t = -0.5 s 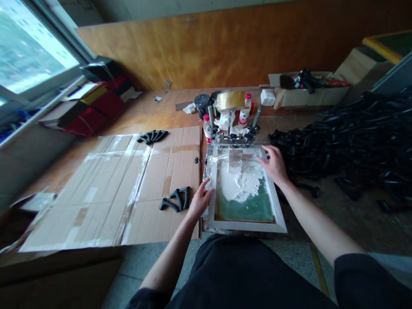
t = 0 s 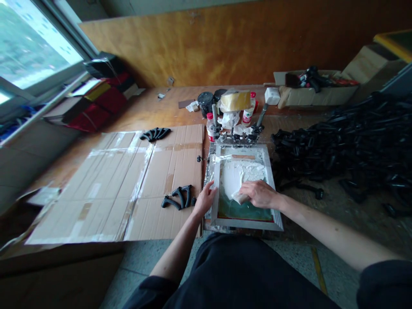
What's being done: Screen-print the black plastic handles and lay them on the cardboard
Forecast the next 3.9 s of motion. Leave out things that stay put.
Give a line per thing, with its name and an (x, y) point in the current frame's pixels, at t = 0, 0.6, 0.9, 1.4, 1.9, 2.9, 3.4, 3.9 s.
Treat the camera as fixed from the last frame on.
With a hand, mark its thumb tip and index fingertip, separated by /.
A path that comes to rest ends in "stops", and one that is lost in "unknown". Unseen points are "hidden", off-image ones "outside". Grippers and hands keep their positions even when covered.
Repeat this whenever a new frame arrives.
screen printing frame: (245, 186) (246, 188) (263, 161) (266, 139) (266, 139) (245, 186) stops
squeegee: (240, 197) (237, 159) (238, 126) (238, 126) (238, 126) (238, 126) (240, 197) (241, 185)
black plastic handle: hidden hidden (240, 187) (219, 197) (199, 202) (166, 210) stops
black plastic handle: hidden hidden hidden (314, 189) (299, 185) hidden hidden hidden
left hand: (217, 189)/(215, 183) (216, 185)/(213, 178) (201, 153)/(211, 153) (224, 196)/(230, 200) unknown
right hand: (246, 194)/(242, 196) (241, 162)/(238, 148) (273, 153)/(270, 155) (239, 196)/(238, 198) (308, 191)/(302, 186) (262, 160)/(264, 150) (248, 194)/(242, 197) (242, 188)/(235, 184)

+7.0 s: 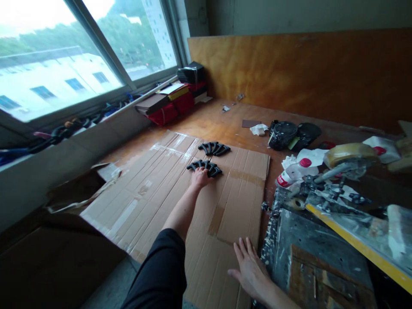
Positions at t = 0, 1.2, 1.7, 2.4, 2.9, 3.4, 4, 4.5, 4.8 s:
screen printing frame: (367, 232) (367, 232) outside outside outside outside hidden hidden hidden
squeegee: (399, 230) (399, 230) (399, 230) (384, 279) outside (407, 301) outside stops
black plastic handle: (210, 168) (218, 172) stops
black plastic handle: hidden outside outside hidden hidden hidden outside (247, 252) (242, 252)
left hand: (213, 179)/(209, 172) (238, 245)/(228, 233) (332, 249)/(319, 240) (308, 288)/(290, 255) (306, 285)/(290, 258) (324, 299)/(301, 263) outside/(363, 299) (253, 263)/(246, 259) (244, 258)/(230, 259)
right hand: (230, 273)/(235, 244) outside outside/(337, 299) (389, 286)/(397, 267) outside (388, 303)/(384, 276) outside outside outside

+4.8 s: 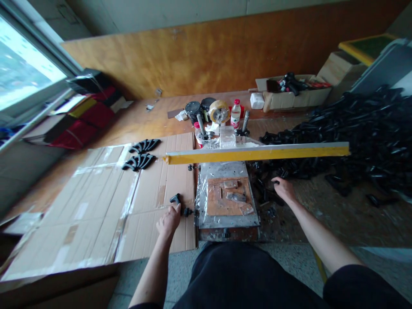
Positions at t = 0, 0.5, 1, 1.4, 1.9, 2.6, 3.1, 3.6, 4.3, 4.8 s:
screen printing frame: (251, 152) (252, 151) (233, 192) (255, 151) stops
squeegee: (227, 137) (227, 137) (227, 137) (227, 200) (230, 195) (226, 136) (226, 136) (226, 136) (226, 166) (228, 192)
black plastic handle: (273, 183) (224, 193) hidden hidden hidden (228, 189) (165, 207) stops
black plastic handle: hidden hidden hidden hidden hidden hidden (267, 191) (225, 193) hidden hidden
left hand: (180, 205)/(175, 213) (183, 152)/(197, 154) (207, 195)/(205, 187) (208, 196)/(206, 189) (208, 195)/(205, 188) (195, 166)/(207, 166) (176, 202)/(182, 209) (178, 169)/(186, 174) (208, 198)/(205, 189) (208, 198)/(206, 190)
right hand: (275, 184)/(273, 182) (231, 194)/(224, 192) (246, 167)/(247, 159) (233, 196)/(230, 198) (229, 197)/(224, 193) (236, 190)/(240, 190) (270, 197)/(263, 189) (234, 193)/(227, 191) (230, 171)/(230, 163) (233, 197)/(229, 198)

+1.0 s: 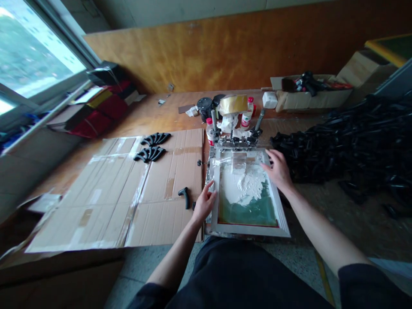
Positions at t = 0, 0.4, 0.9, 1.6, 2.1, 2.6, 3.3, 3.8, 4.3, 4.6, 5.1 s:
screen printing frame: (246, 190) (273, 149) (273, 149) (273, 149) (273, 149) (273, 149) (273, 149) (273, 149) (247, 191) (274, 151) (268, 150)
squeegee: (239, 162) (238, 198) (241, 193) (240, 134) (240, 134) (240, 134) (238, 164) (239, 189) (239, 134) stops
black plastic handle: hidden hidden hidden (238, 187) (175, 199) stops
black plastic handle: hidden hidden hidden hidden (278, 192) (237, 190) hidden hidden hidden (238, 190) (208, 199)
left hand: (217, 191)/(214, 183) (217, 192)/(215, 185) (217, 191)/(214, 185) (210, 161)/(219, 162) (185, 195)/(190, 203) (191, 163)/(197, 169) (217, 195)/(214, 185) (217, 194)/(214, 186) (213, 186)/(213, 181) (200, 152)/(211, 151) (211, 198)/(218, 204)
right hand: (257, 166)/(259, 158) (243, 194)/(239, 195) (239, 194)/(234, 190) (245, 189)/(249, 189) (279, 198)/(272, 190) (243, 191)/(236, 189) (241, 170)/(241, 161) (243, 195)/(238, 196) (248, 155)/(247, 144) unknown

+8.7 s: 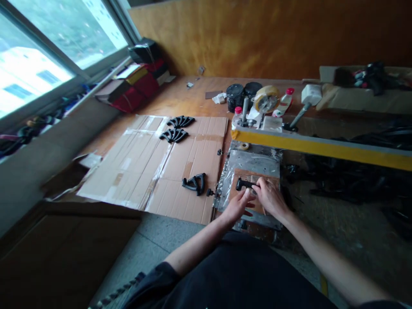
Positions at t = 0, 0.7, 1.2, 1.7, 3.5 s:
screen printing frame: (309, 144) (309, 144) (309, 144) (309, 144) (286, 181)
black plastic handle: (189, 185) (184, 185) (180, 193) (188, 185) (188, 185)
black plastic handle: (245, 184) (174, 198) (172, 207) hidden (186, 192)
left hand: (248, 186)/(253, 194) (181, 195)/(183, 203) (180, 203)/(183, 212) unknown
right hand: (252, 187)/(254, 189) (192, 191)/(193, 189) (186, 205)/(187, 203) (277, 185)/(275, 185) (249, 192)/(254, 185)

